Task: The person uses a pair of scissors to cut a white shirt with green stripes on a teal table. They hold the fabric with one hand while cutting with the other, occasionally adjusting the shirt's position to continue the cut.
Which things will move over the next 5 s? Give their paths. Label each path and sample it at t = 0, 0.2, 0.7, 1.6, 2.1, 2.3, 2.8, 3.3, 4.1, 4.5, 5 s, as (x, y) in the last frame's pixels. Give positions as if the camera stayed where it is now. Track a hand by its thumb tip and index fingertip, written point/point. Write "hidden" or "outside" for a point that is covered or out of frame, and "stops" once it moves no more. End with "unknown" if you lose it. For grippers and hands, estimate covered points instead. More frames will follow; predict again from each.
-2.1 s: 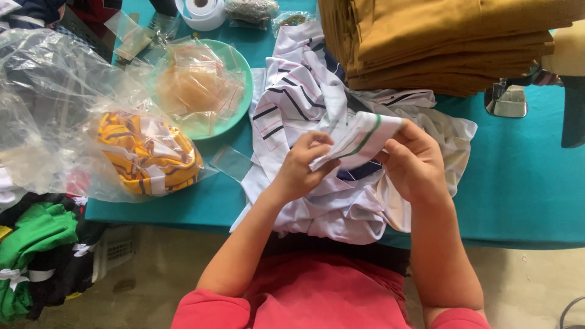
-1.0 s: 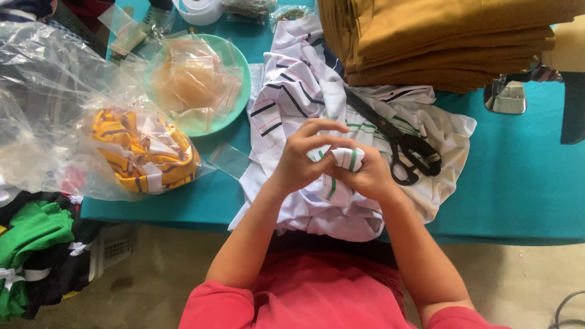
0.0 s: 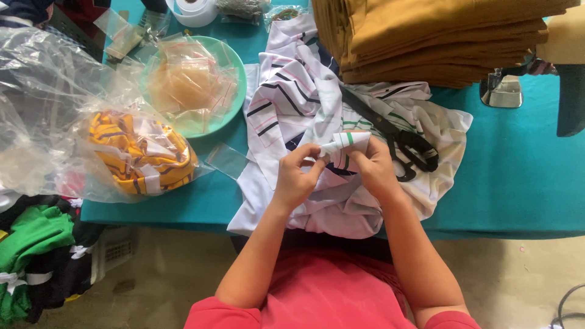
small white green-striped fabric piece: (345, 148) (337, 152) (322, 209) (357, 159) (332, 141) (316, 134) (286, 32) hidden hidden hidden hidden
white shirt with green stripes: (363, 122) (363, 122) (363, 122) (363, 122) (363, 122) (363, 122) (363, 122) (363, 122) (301, 93) (313, 89) (307, 115)
large black scissors: (389, 132) (389, 132) (389, 132) (389, 132) (389, 132) (389, 132) (389, 132) (389, 132) (389, 132) (389, 132) (363, 118)
left hand: (329, 158)/(325, 154) (334, 163)/(327, 156) (323, 219)/(316, 211) (352, 150)/(348, 136) (320, 122)/(316, 104) (290, 116)/(284, 101) (295, 122)/(289, 107) (300, 118)/(292, 118) (266, 60)/(271, 79) (332, 143)/(304, 134) (342, 140)/(338, 145)
right hand: (349, 147)/(343, 143) (343, 159)/(336, 152) (382, 175)/(383, 157) (350, 166)/(359, 151) (327, 166)/(327, 165) (312, 150)/(315, 147) (287, 47)/(285, 31) (304, 116)/(306, 87) (334, 140)/(324, 119) (352, 99)/(336, 82) (358, 136)/(355, 121)

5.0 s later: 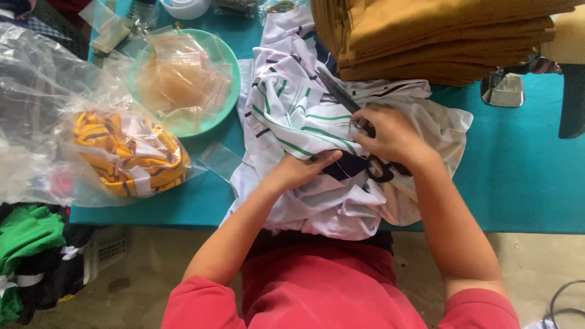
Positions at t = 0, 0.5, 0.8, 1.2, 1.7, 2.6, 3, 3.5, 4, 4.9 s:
white shirt with green stripes: (303, 123) (299, 116) (304, 130) (286, 151) (293, 145) (332, 150) (323, 137) (321, 144) (311, 109) (303, 98)
large black scissors: (362, 121) (364, 116) (358, 119) (374, 111) (386, 120) stops
left hand: (340, 143)/(336, 147) (326, 132)/(329, 128) (327, 146)/(339, 153) (325, 157)/(320, 163) (307, 121)/(320, 142) (317, 159)/(318, 152) (312, 116)/(305, 107) (262, 93)/(295, 77) (301, 63)/(294, 46) (299, 125)/(297, 128)
right hand: (356, 138)/(354, 121) (355, 116)/(361, 105) (351, 121)/(356, 109) (365, 113)/(368, 102) (329, 178)/(323, 174) (386, 184)/(371, 167) (369, 211)/(365, 189) (351, 233)/(350, 243) (351, 221)/(342, 218) (362, 144)/(352, 166)

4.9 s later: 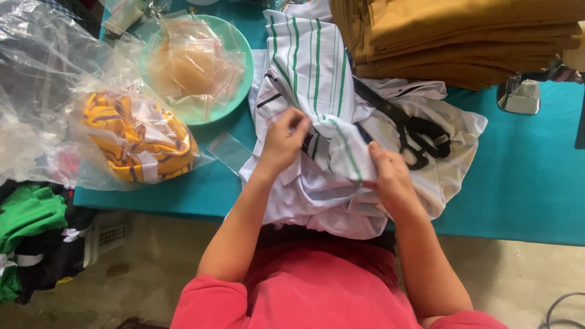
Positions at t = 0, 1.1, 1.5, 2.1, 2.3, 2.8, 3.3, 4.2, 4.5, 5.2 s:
white shirt with green stripes: (318, 91) (323, 113) (324, 49) (321, 86) (323, 89) (323, 90) (326, 90) (326, 88) stops
large black scissors: (399, 118) (399, 118) (399, 118) (399, 118) (399, 118) (402, 122) (437, 137) (433, 158) (370, 135) (372, 137)
left hand: (311, 119)/(308, 123) (312, 175)/(301, 136) (286, 44)/(281, 25) (320, 129)/(324, 98) (335, 150)/(343, 130) (332, 150)/(337, 126) (330, 147)/(337, 131) (330, 139)/(332, 113) (326, 123)/(301, 96) (345, 92)/(351, 103)
right hand: (375, 143)/(363, 164) (376, 170)/(368, 144) (375, 77)/(349, 62) (385, 101)/(373, 86) (401, 106)/(402, 86) (402, 143)/(411, 121) (444, 154)/(450, 125) (440, 189)/(439, 161) (383, 165)/(379, 141) (360, 183)/(373, 146)

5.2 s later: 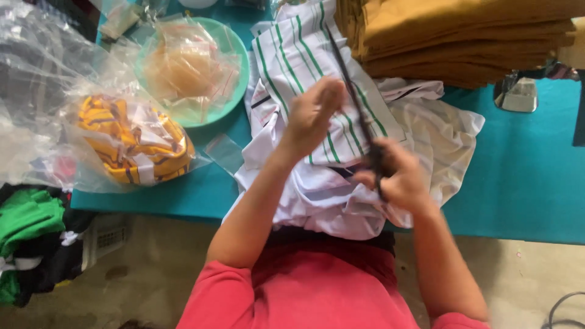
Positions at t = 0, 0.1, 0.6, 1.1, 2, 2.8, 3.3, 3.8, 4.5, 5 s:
white shirt with green stripes: (315, 78) (315, 85) (313, 78) (302, 68) (300, 68) (313, 70) (316, 76) (314, 76) (311, 57) (299, 40)
large black scissors: (367, 133) (385, 110) (381, 102) (418, 61) (351, 61) (371, 57) (384, 75) (360, 116) (350, 145) (330, 143)
left hand: (338, 87)/(346, 98) (327, 111)/(304, 131) (313, 121)/(304, 123) (311, 115)/(275, 68) (276, 98)/(301, 72) (321, 110)/(327, 96) (327, 123)/(336, 103) (328, 132)/(331, 99) (319, 80)/(316, 40) (271, 32)/(274, 21)
right hand: (357, 179)/(368, 142) (376, 150)/(396, 120) (378, 132)/(392, 104) (380, 111)/(411, 77) (345, 96)/(374, 67) (390, 84)/(406, 58) (386, 122)/(402, 82) (349, 154)/(353, 130) (371, 183)/(344, 145) (358, 168)/(331, 141)

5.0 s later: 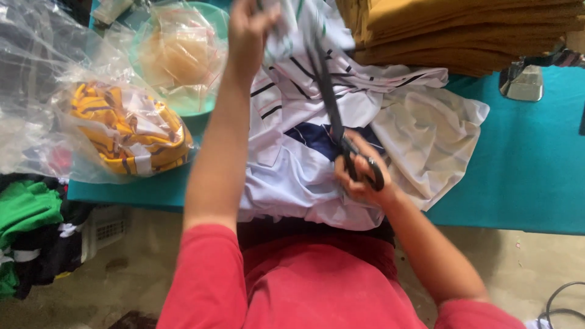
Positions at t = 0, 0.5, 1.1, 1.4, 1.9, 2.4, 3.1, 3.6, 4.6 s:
white shirt with green stripes: (302, 26) (304, 8) (289, 22) (292, 32) (306, 68) (285, 52) (287, 54) (271, 59) (279, 67)
large black scissors: (335, 123) (330, 25) (345, 0) outside (351, 51) (327, 58) (329, 36) (329, 34) (359, 31)
left hand: (273, 17)/(276, 5) (295, 21)/(286, 22) (288, 82)/(289, 23) (295, 103)/(298, 57) (287, 25)/(276, 16) unknown
right hand: (360, 158)/(333, 130) outside/(333, 4) outside (326, 33)/(338, 9) (333, 100)/(336, 68) (314, 97)/(315, 60) (304, 97)/(301, 77) (312, 86)/(305, 55) (336, 66)/(347, 29)

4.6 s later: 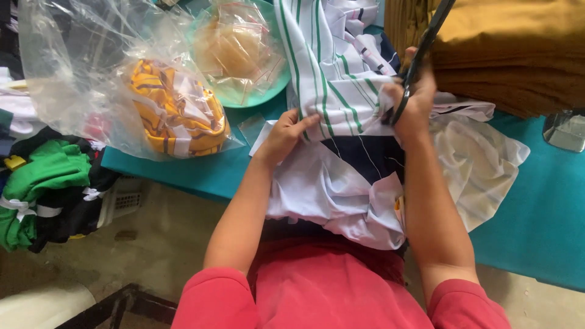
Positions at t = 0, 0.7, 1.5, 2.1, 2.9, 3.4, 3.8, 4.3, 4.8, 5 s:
white shirt with green stripes: (331, 78) (322, 75) (338, 76) (326, 52) (316, 43) (316, 35) (309, 33) (312, 27) stops
large black scissors: (419, 57) (396, 66) (421, 74) (383, 113) (375, 75) (361, 73) (351, 79) (342, 88) stops
left hand: (319, 120)/(325, 115) (330, 119)/(312, 86) (336, 137)/(339, 119) (337, 92)/(340, 70) (334, 82)/(332, 52) (305, 12)/(300, 9) (313, 17)/(306, 7) (313, 27)/outside (311, 44)/(301, 10) (314, 45)/(305, 9)
right hand: (388, 86)/(406, 52) (376, 114)/(402, 74) (396, 129)/(426, 86) (395, 150)/(375, 123) (376, 107)/(366, 69) (383, 101)/(355, 81) (380, 106)/(352, 86) (361, 118)/(338, 97) (354, 124)/(343, 106) (356, 124)/(341, 110)

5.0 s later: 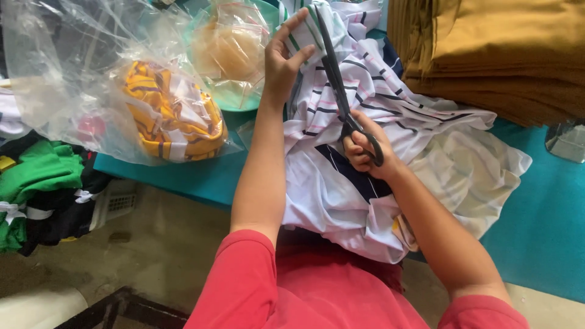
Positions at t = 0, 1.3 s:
left hand: (314, 49)/(305, 12) (325, 62)/(313, 20)
right hand: (356, 132)/(341, 116) (352, 148)/(342, 126)

